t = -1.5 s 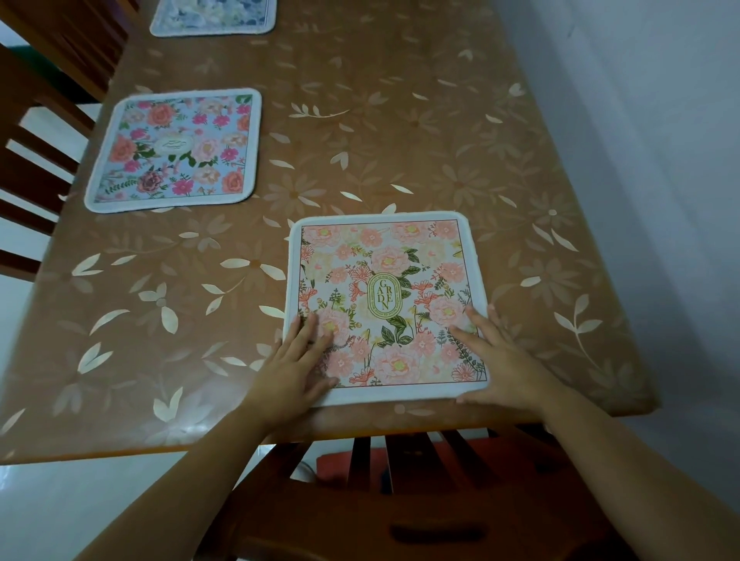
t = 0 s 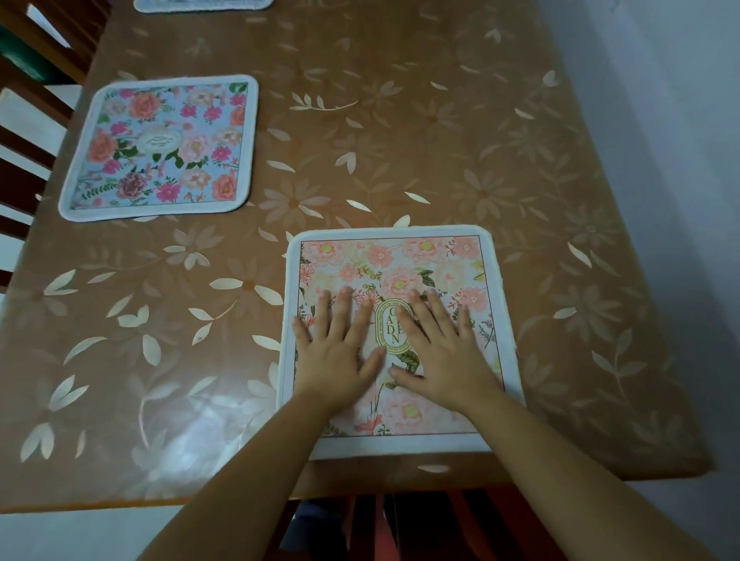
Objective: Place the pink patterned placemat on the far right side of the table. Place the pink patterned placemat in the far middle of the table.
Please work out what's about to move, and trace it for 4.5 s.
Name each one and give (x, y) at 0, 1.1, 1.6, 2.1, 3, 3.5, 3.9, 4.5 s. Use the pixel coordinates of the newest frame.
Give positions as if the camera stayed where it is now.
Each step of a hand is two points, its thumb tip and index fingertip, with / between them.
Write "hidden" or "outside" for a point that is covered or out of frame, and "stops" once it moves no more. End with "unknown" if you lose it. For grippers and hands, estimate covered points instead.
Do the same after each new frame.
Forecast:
left hand: (381, 343)/(367, 295) (351, 341)/(341, 296) (362, 397)/(344, 344) (350, 392)/(349, 345) outside outside outside outside
right hand: (390, 363)/(401, 307) (434, 338)/(450, 286) (431, 403)/(455, 345) (396, 400)/(425, 352) outside outside outside outside

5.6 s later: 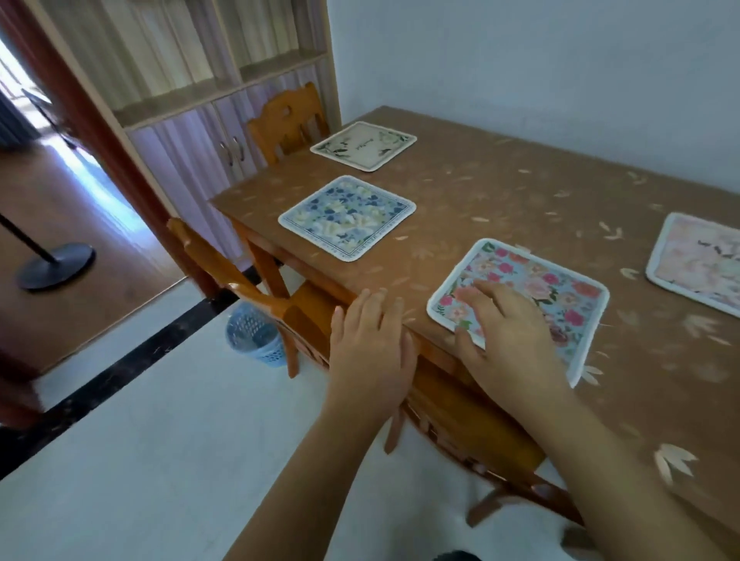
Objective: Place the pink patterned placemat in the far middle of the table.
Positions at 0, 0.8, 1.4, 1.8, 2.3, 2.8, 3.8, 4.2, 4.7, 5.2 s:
left hand: (408, 322)/(399, 289) (450, 267)/(455, 247) (474, 338)/(485, 322) (471, 342)/(479, 326) (468, 338)/(478, 328) (473, 332)/(480, 326) (471, 346)/(484, 336) (466, 342)/(482, 325) (489, 352)/(504, 330) (441, 317)/(452, 295)
right hand: (464, 330)/(468, 297) (487, 284)/(507, 266) (496, 355)/(515, 338) (491, 359)/(511, 342) (498, 355)/(513, 344) (518, 368)/(522, 361) (527, 384)/(535, 367) (527, 382)/(540, 364) (495, 338)/(518, 325) (510, 347)/(541, 332)

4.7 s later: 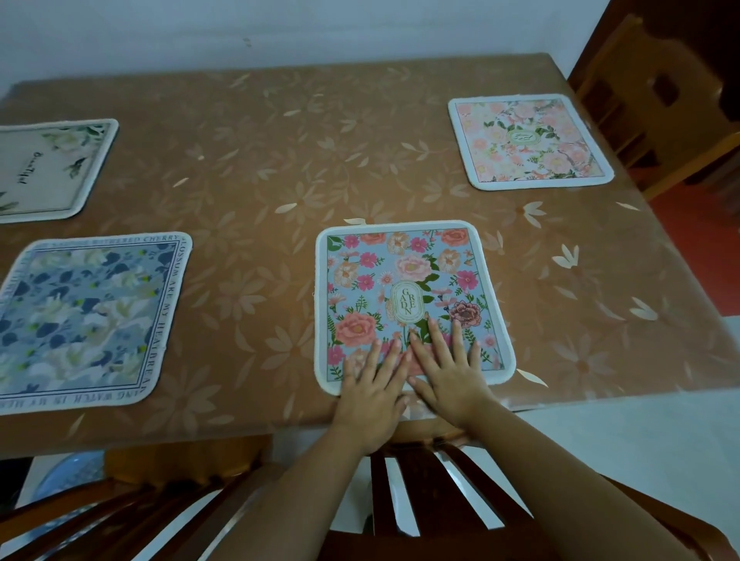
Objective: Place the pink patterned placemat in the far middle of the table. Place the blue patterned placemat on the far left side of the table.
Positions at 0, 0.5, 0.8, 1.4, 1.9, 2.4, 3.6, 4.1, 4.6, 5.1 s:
blue floral placemat with lettered border: (81, 317) (81, 317) (81, 317) (81, 317) (79, 319) (76, 320) (119, 328) (118, 328) (123, 326) (126, 326)
left hand: (410, 392)/(406, 350) (330, 385)/(323, 344) (246, 369)/(237, 327) (89, 401)/(94, 362) (65, 403)/(76, 374) (57, 410)/(53, 397) (88, 423)/(100, 407) (75, 427)/(91, 405) (79, 424)/(90, 400) (81, 409)/(74, 368)
right hand: (409, 376)/(415, 331) (424, 365)/(440, 323) (319, 366)/(325, 323) (110, 408)/(123, 360) (96, 405)/(94, 383) (90, 407)/(88, 395) (141, 406)/(146, 405) (138, 409)/(139, 410) (148, 416)/(148, 401) (166, 408)/(184, 376)

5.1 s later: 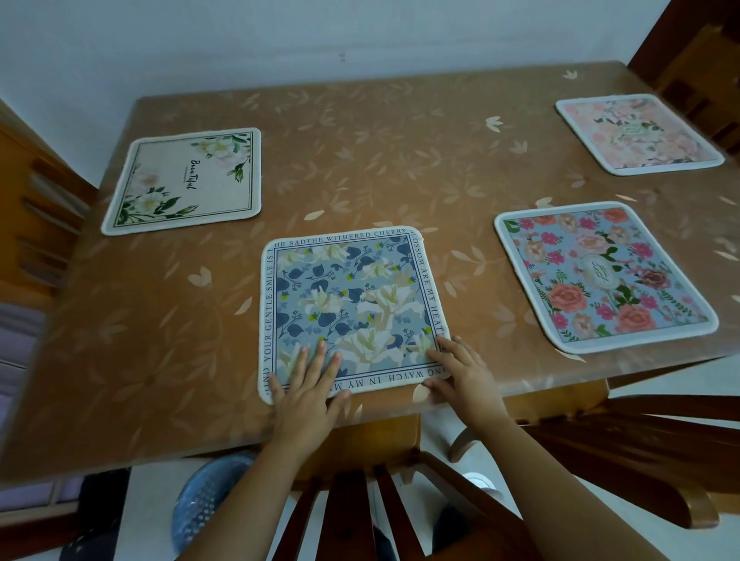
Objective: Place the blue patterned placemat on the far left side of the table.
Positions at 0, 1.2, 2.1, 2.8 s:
left hand: (346, 386)/(332, 347) (351, 388)/(338, 348) (360, 368)/(352, 333) (341, 289)/(327, 261)
right hand: (426, 377)/(429, 348) (430, 377)/(428, 340) (363, 367)/(371, 330) (357, 286)/(362, 254)

